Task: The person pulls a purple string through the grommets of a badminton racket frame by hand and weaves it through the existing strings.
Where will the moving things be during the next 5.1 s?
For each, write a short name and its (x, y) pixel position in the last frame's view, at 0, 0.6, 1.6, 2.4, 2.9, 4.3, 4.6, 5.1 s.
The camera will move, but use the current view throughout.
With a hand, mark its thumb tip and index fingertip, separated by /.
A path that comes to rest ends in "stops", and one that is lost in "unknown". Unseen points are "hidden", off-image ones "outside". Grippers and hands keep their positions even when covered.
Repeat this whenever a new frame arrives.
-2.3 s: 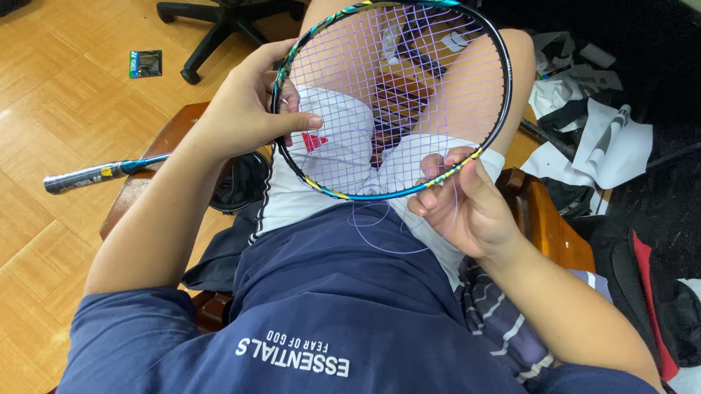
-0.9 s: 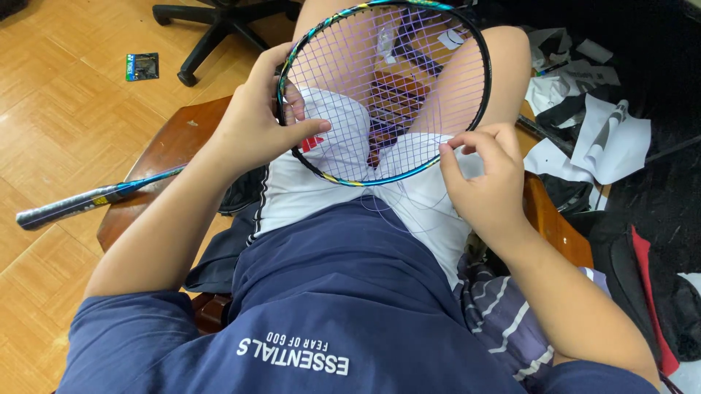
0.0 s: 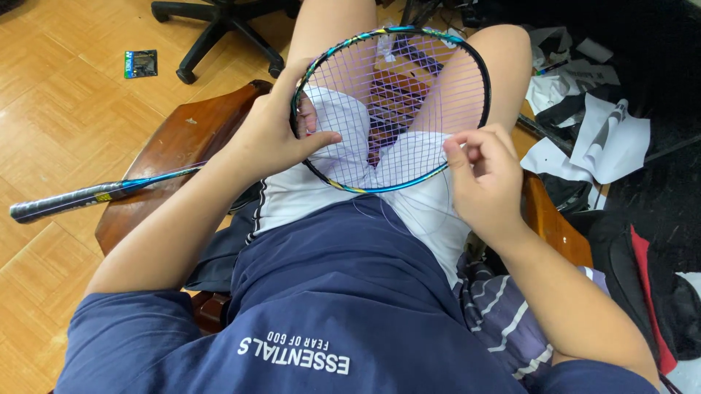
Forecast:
blue and black badminton racket: (378, 112) (372, 101) (379, 110) (378, 110) (371, 102) (337, 129) (331, 134) (335, 134)
purple racket string: (422, 208) (404, 204) (410, 209) (410, 210) (406, 204) (381, 220) stops
left hand: (334, 140)/(314, 57) (324, 131)/(302, 50) (333, 141)/(314, 57) (330, 138)/(312, 57) (325, 130)/(304, 51) (376, 188)/(392, 161) (383, 193)/(391, 181) (382, 189)/(378, 175)
right hand: (448, 148)/(453, 146) (449, 155)/(456, 139) (454, 150)/(459, 145) (451, 153)/(446, 128) (453, 148)/(465, 121) (412, 177)/(419, 156) (401, 188)/(409, 165) (402, 188)/(412, 165)

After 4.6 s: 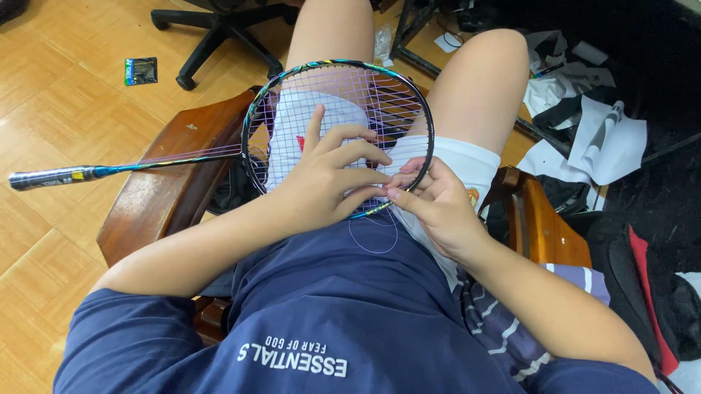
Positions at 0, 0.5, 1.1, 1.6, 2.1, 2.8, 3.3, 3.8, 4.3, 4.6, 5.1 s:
blue and black badminton racket: (325, 140) (329, 140) (346, 126) (359, 129) (360, 128) (354, 124) (350, 128) (354, 126) (357, 124) (358, 125) (356, 130)
purple racket string: (377, 227) (378, 227) (388, 219) (396, 221) (394, 219) (393, 217) (391, 219) (392, 218) (394, 214) (395, 214) (395, 219)
left hand: (378, 197)/(385, 186) (377, 194)/(372, 180) (327, 108)/(316, 62) (307, 92)/(299, 68) (308, 92)/(298, 69) (299, 87)/(289, 68) (298, 87)/(287, 69) (299, 87)/(289, 67) (304, 92)/(292, 69) stops
right hand: (396, 192)/(404, 169) (397, 193)/(407, 169) (417, 176)/(428, 154) (429, 168)/(434, 153) (436, 163)/(432, 158) (429, 163)/(440, 130) (429, 164)/(434, 138) (438, 156)/(442, 135) (438, 151)/(448, 138) (437, 151)/(447, 138) (438, 156)/(450, 130)

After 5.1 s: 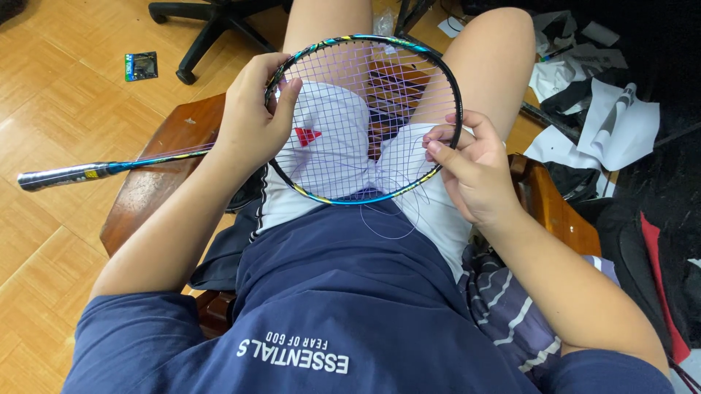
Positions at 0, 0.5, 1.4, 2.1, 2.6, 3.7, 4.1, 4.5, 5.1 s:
blue and black badminton racket: (352, 121) (348, 133) (316, 150) (320, 148) (327, 144) (345, 136) (344, 138) (342, 141) (327, 144)
purple racket string: (394, 212) (397, 217) (387, 228) (388, 228) (393, 228) (393, 220) (395, 221) (396, 224) (390, 227)
left hand: (297, 82)/(286, 60) (306, 103)/(316, 74) (380, 185)/(387, 174) (360, 164)/(370, 160) (357, 147)/(357, 132) (309, 82)/(308, 63) (306, 80)/(303, 61) (306, 85)/(304, 62) (390, 167)/(392, 154)
right hand: (438, 147)/(450, 120) (435, 145)/(441, 129) (398, 180)/(404, 160) (400, 176)/(408, 157) (407, 171)/(415, 153) (425, 153)/(427, 143) (427, 154)/(434, 133) (427, 156)/(432, 132) (415, 163)/(419, 141)

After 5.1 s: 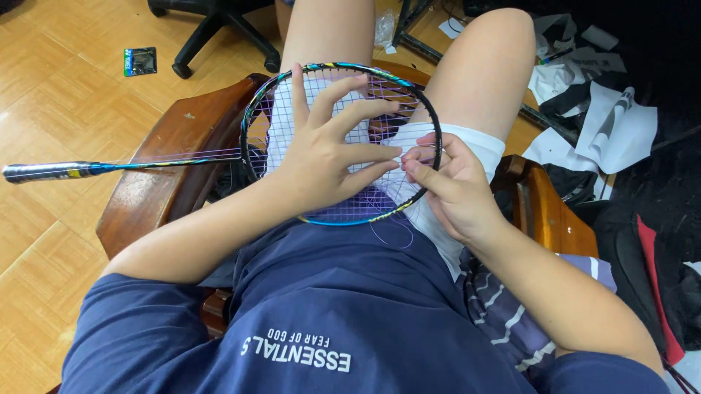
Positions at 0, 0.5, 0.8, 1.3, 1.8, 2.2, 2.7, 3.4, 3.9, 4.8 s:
blue and black badminton racket: (330, 144) (333, 146) (343, 146) (343, 146) (347, 153) (351, 159) (353, 155) (355, 145) (359, 138) (362, 136)
purple racket string: (392, 228) (396, 228) (398, 228) (393, 227) (397, 229) (403, 229) (403, 226) (398, 220) (401, 215) (402, 215)
left hand: (392, 168)/(395, 155) (385, 151)/(375, 140) (331, 95)/(317, 50) (328, 104)/(318, 67) (337, 120)/(325, 75) (342, 127)/(327, 84) (343, 128)/(327, 82) (342, 120)/(326, 69) (341, 117)/(328, 67) (341, 113)/(332, 66)
right hand: (417, 164)/(422, 142) (415, 161)/(421, 145) (419, 157)/(426, 144) (417, 159)/(425, 147) (418, 159)/(425, 150) (422, 157)/(426, 149) (425, 153)/(432, 146) (426, 147)/(435, 137) (428, 140)/(438, 131) (429, 137)/(437, 129)

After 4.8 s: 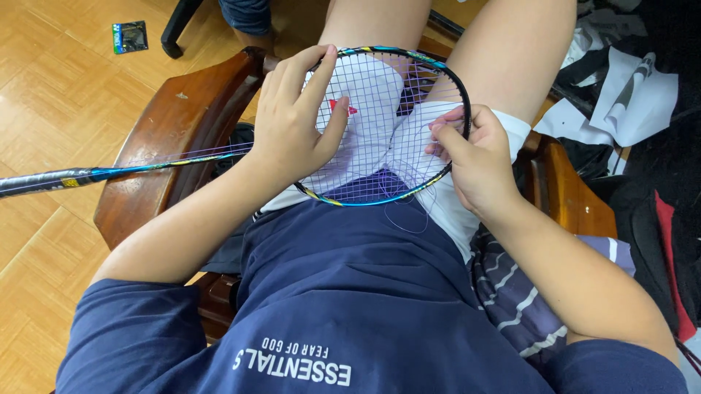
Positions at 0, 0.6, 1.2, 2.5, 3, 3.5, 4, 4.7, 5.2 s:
blue and black badminton racket: (365, 127) (363, 126) (358, 128) (358, 128) (359, 127) (349, 124) (349, 125) (378, 115) (381, 118)
purple racket string: (409, 210) (408, 210) (408, 212) (405, 206) (405, 207) (400, 213) (393, 223) (389, 219) (396, 212)
left hand: (342, 101)/(331, 48) (340, 101)/(331, 50) (337, 99)/(329, 50) (337, 101)/(331, 54) (333, 99)/(330, 55) (406, 127)/(421, 110) (408, 128)/(416, 122) (372, 64)/(371, 32) (371, 73)/(364, 40)
right hand: (439, 126)/(447, 116) (439, 125)/(449, 110) (438, 129)/(445, 113) (438, 122)/(445, 112) (433, 127)/(445, 105) (430, 126)/(441, 103) (426, 132)/(435, 109) (448, 119)/(458, 111) (457, 112)/(461, 107)

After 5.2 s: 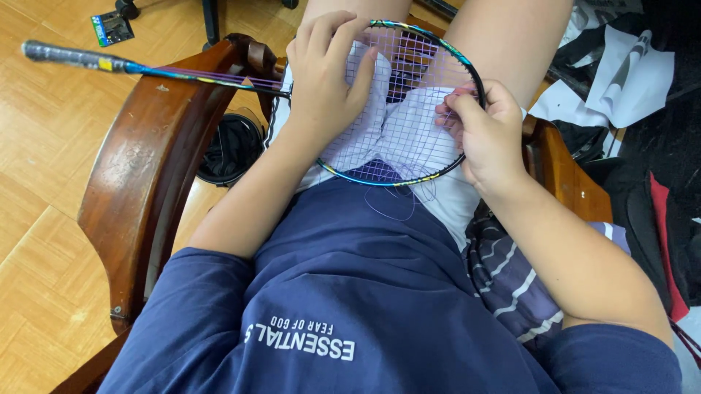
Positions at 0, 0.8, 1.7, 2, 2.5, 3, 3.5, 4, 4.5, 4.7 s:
blue and black badminton racket: (380, 102) (377, 102) (370, 97) (369, 98) (371, 95) (364, 100) (366, 101) (356, 107) stops
left hand: (370, 56)/(363, 21) (365, 55)/(362, 30) (359, 50)/(354, 28) (358, 52)/(353, 29) (360, 50)/(354, 27) (426, 91)/(435, 72) (423, 76)/(425, 64) (398, 66)/(411, 40) (410, 74)/(412, 59) (412, 79)/(413, 64)
right hand: (455, 96)/(460, 90) (456, 94)/(468, 81) (450, 94)/(457, 85) (448, 91)/(454, 84) (456, 94)/(469, 71) (450, 99)/(460, 73) (448, 96)/(456, 76) (441, 93)/(448, 83) stops

